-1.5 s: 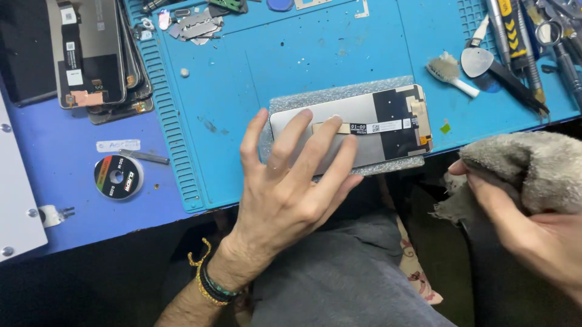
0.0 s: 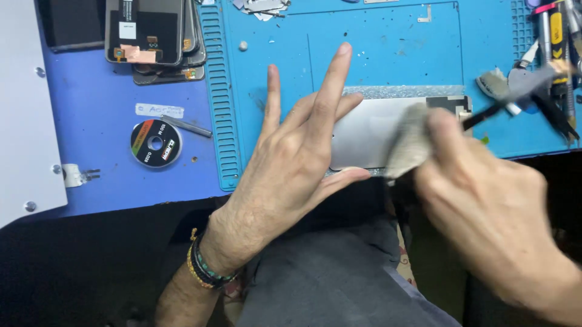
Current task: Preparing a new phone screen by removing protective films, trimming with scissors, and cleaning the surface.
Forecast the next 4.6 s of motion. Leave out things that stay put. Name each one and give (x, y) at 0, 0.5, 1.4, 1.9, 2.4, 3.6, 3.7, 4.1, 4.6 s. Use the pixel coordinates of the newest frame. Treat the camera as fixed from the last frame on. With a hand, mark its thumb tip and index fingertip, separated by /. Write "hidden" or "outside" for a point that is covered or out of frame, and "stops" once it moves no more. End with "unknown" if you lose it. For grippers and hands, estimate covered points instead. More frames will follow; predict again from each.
phone screen panel with flex cable: (387, 133) (383, 133) (405, 134) (429, 150) (417, 77) (433, 88) (417, 76) (421, 151) (388, 153)
gray cleaning cloth: (411, 144) (408, 122) (480, 111) (528, 104) (512, 141) (518, 107) (491, 127) (498, 77) (444, 130)
left hand: (372, 177)/(337, 64) (369, 189)/(315, 56) (380, 175)/(386, 78) (395, 199)/(388, 92) (471, 97)/(440, 65) (490, 110)/(450, 61) (474, 100)/(435, 55) (483, 161)/(439, 89) (433, 87)/(391, 43)
right hand: (445, 169)/(438, 173) (430, 153)/(430, 157) unknown

